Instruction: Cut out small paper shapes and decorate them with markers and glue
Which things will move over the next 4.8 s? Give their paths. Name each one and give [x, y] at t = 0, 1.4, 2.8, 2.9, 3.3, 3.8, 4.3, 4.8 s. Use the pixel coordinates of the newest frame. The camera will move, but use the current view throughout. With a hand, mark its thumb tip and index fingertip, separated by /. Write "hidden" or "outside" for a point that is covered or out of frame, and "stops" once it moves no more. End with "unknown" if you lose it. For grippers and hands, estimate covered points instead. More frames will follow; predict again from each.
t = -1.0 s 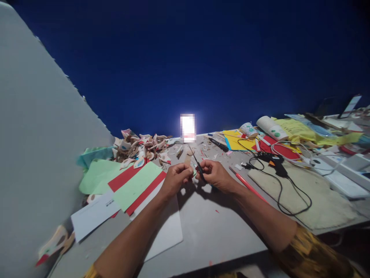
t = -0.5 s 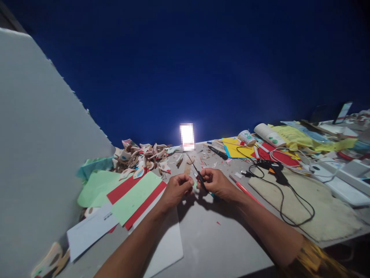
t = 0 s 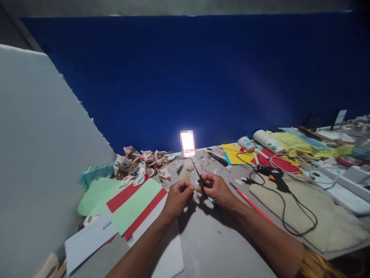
black-handled scissors: [201, 179] [203, 178] [192, 190] stops
small light green paper piece: [195, 188] [191, 186] [183, 177] [184, 177] [182, 178] [180, 179] stops
left hand: [195, 187]/[192, 191] [194, 188]/[190, 189] [185, 180]/[181, 181] [185, 180]/[181, 181] [184, 179]/[180, 181] stops
right hand: [195, 190]/[200, 186] [197, 185]/[198, 183] [187, 203]/[195, 207] [188, 203]/[195, 206] [189, 204]/[198, 207] stops

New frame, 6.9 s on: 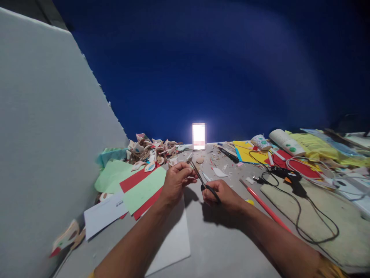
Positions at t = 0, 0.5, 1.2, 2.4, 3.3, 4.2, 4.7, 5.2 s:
black-handled scissors: [202, 181] [203, 184] [203, 184] [203, 185] [206, 177] [203, 185] [204, 182] [220, 166]
small light green paper piece: [192, 170] [190, 172] [191, 171] [190, 171] [193, 172] [192, 173] [194, 175] [206, 184]
left hand: [195, 169]/[191, 172] [193, 174]/[190, 176] [193, 174]/[190, 174] [192, 175]/[189, 175] [194, 173]/[191, 174] [194, 176]/[191, 176] [196, 177]/[193, 177] [206, 184]/[203, 184]
right hand: [202, 196]/[210, 201] [206, 202]/[215, 203] [205, 200]/[216, 202] [203, 201]/[216, 202] [205, 194]/[212, 199] [206, 202]/[215, 206] [206, 199]/[212, 202] [207, 181]/[208, 176]

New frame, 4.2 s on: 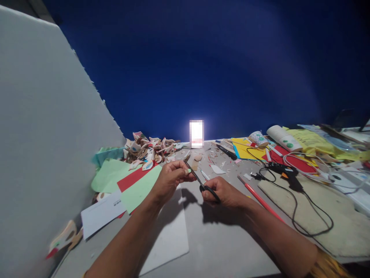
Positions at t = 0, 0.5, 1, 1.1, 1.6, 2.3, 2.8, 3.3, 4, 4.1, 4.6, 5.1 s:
black-handled scissors: [201, 182] [201, 179] [217, 163] [216, 164] [214, 167] [214, 165] [216, 164] [216, 164] [215, 165] [216, 165] [203, 173] [201, 178]
small light green paper piece: [189, 171] [191, 172] [204, 181] [204, 182] [204, 183] [201, 178] [205, 181] [205, 178] [204, 183] [205, 183] [195, 170] [192, 168]
left hand: [190, 173]/[187, 174] [193, 175]/[190, 175] [203, 181]/[200, 181] [204, 183]/[202, 183] [208, 183]/[201, 182] [205, 177]/[199, 176] [208, 181]/[203, 179] [209, 179]/[203, 178] [206, 185]/[203, 187] [204, 182]/[201, 183] [197, 172]/[194, 173] [194, 170]/[192, 172]
right hand: [203, 199]/[213, 202] [203, 196]/[210, 199] [204, 179]/[206, 173] [203, 179]/[206, 175] [203, 184]/[205, 179] [202, 180]/[205, 175] [204, 178]/[207, 175] [203, 181]/[207, 174] [205, 181]/[206, 175] [204, 179]/[206, 175] [199, 186]/[203, 194] [202, 196]/[206, 199]

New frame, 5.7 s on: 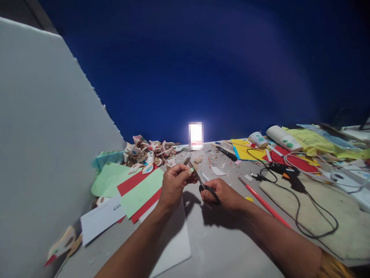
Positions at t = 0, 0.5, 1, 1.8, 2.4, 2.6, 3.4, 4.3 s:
black-handled scissors: [201, 181] [201, 184] [201, 182] [201, 183] [201, 184] [201, 184] [217, 167] [207, 183]
small light green paper piece: [191, 170] [190, 171] [192, 173] [191, 173] [191, 174] [191, 174] [204, 187] [195, 177]
left hand: [193, 172]/[191, 174] [192, 173]/[189, 175] [194, 176]/[191, 177] [193, 175]/[190, 177] [194, 176]/[191, 177] [194, 176]/[191, 178] [207, 190]/[203, 190] [198, 180]/[193, 180]

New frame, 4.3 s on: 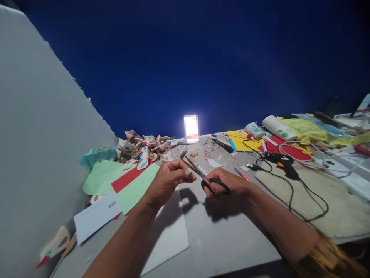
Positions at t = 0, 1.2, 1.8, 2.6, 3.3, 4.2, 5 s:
small light green paper piece: [190, 171] [178, 163] [177, 162] [186, 167] [186, 168] [186, 168] [180, 162]
left hand: [193, 174]/[188, 174] [180, 164]/[178, 165] [179, 165]/[177, 165] [188, 170]/[185, 171] [189, 170]/[185, 172] [189, 170]/[185, 172] [182, 163]/[181, 167]
right hand: [206, 194]/[211, 197] [213, 200]/[218, 205] [214, 199]/[217, 206] [202, 197]/[209, 199] unknown

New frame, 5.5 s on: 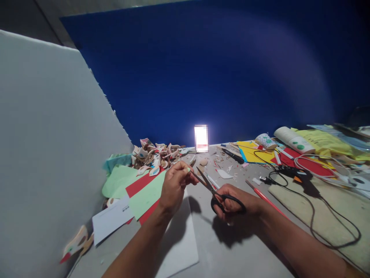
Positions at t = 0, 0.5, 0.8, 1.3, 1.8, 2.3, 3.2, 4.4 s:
black-handled scissors: [210, 188] [210, 188] [211, 188] [211, 188] [211, 189] [212, 189] [212, 189] [227, 170]
small light green paper piece: [188, 170] [189, 170] [189, 170] [190, 171] [189, 169] [190, 170] [195, 173] [215, 187]
left hand: [191, 171]/[191, 174] [191, 171]/[191, 175] [192, 170]/[192, 174] [193, 170]/[193, 175] [192, 169]/[191, 174] [192, 170]/[191, 174] [197, 173]/[195, 177] [218, 188]/[215, 186]
right hand: [220, 211]/[224, 220] [219, 211]/[223, 220] [219, 212]/[223, 220] [219, 211]/[222, 219] [219, 213]/[222, 220] [219, 214]/[223, 220] [220, 212]/[223, 220] [215, 188]/[216, 183]

